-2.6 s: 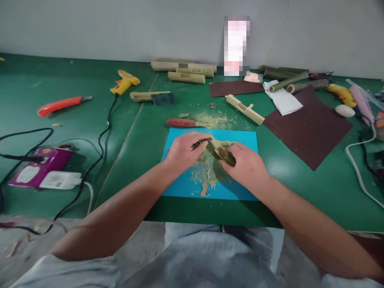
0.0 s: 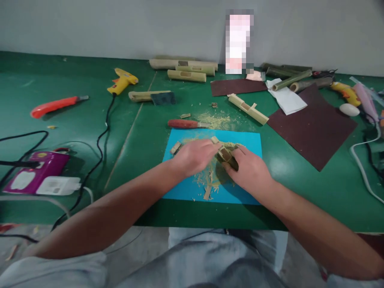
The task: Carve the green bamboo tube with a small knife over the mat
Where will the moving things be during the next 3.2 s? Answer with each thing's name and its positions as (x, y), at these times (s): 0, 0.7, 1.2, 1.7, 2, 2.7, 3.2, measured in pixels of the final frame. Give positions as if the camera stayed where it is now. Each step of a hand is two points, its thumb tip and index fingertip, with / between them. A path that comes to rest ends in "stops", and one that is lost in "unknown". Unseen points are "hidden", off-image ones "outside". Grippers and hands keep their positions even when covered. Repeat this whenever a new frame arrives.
small thin dark knife: (215, 146) (205, 141) (212, 141) (215, 141) (217, 149) (215, 145) (213, 145)
left hand: (215, 150)/(220, 146) (207, 142)/(213, 137) (214, 148)/(219, 143) (215, 148)/(221, 142) (217, 150)/(222, 143) (214, 148)/(222, 142) (218, 145)/(220, 140)

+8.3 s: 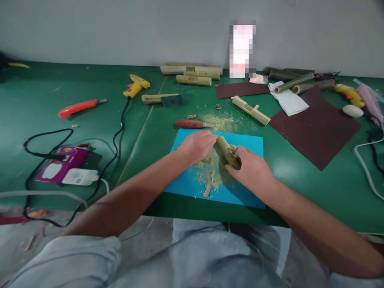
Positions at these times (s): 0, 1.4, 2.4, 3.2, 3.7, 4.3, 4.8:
short green bamboo tube: (228, 153) (229, 154) (229, 153) (231, 152) (232, 153) (235, 157) (239, 161)
small thin dark knife: (214, 138) (222, 154) hidden (220, 141) (216, 142) (254, 96) (230, 128)
left hand: (214, 140)/(217, 140) (221, 150)/(227, 146) (221, 152)/(225, 146) (221, 152)/(226, 146) (218, 142)/(223, 137) (261, 94)/(266, 93) (236, 127)/(242, 122)

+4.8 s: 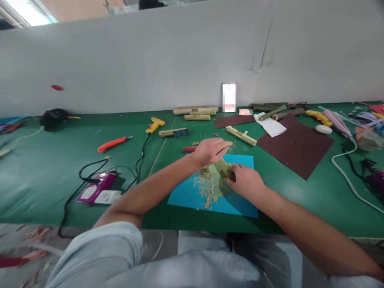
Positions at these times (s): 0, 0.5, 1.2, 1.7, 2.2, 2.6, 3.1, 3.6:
small thin dark knife: (223, 150) (211, 162) (213, 163) (213, 162) (213, 162) (214, 162) (217, 162) (217, 163)
blue mat: (215, 182) (215, 182) (215, 182) (215, 182) (215, 182) (217, 182) (225, 178) (225, 177)
left hand: (227, 148)/(232, 145) (214, 161)/(218, 157) (217, 163)/(221, 160) (217, 162)/(220, 158) (217, 162)/(220, 158) (217, 162)/(220, 158) (219, 163)/(223, 157) (219, 163)/(223, 157)
right hand: (228, 178)/(233, 175) (227, 180)/(232, 176) (228, 175)/(232, 178) (229, 175)/(232, 176) (250, 157)/(249, 154) (252, 156)/(247, 156) (257, 153)/(253, 150) (233, 168)/(242, 167)

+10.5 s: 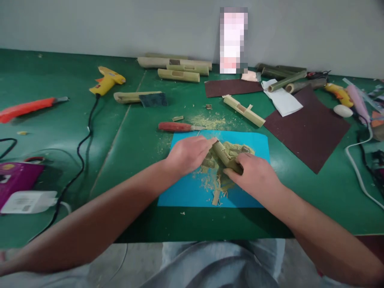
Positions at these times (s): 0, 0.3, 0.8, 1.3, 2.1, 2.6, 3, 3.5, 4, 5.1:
small thin dark knife: (214, 143) (215, 143) (216, 143) (214, 142) (216, 143) (213, 140) (215, 145) (219, 155) (219, 153) (225, 165)
left hand: (213, 158)/(222, 151) (214, 157)/(222, 150) (215, 157)/(222, 152) (214, 156)/(222, 150) (216, 157)/(222, 150) (213, 153)/(220, 146) (212, 148)/(217, 141) (216, 152)/(222, 148) (215, 151)/(221, 147) (219, 161)/(226, 156)

